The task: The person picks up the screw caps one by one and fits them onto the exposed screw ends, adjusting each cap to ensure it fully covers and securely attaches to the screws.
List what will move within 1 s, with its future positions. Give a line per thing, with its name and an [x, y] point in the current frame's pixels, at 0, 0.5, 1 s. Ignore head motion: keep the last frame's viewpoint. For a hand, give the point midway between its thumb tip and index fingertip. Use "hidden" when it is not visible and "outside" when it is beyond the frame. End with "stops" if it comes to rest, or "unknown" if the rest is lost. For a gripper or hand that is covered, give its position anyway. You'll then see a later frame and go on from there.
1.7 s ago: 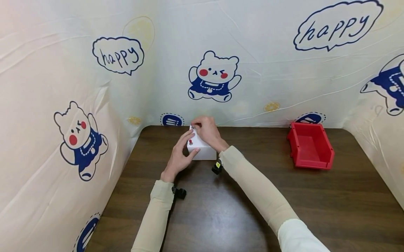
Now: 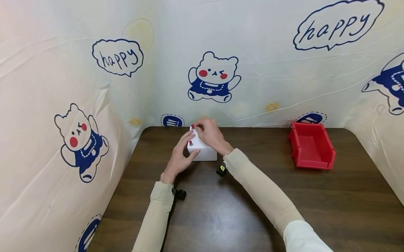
right hand: [188, 127] [197, 127] [206, 127]

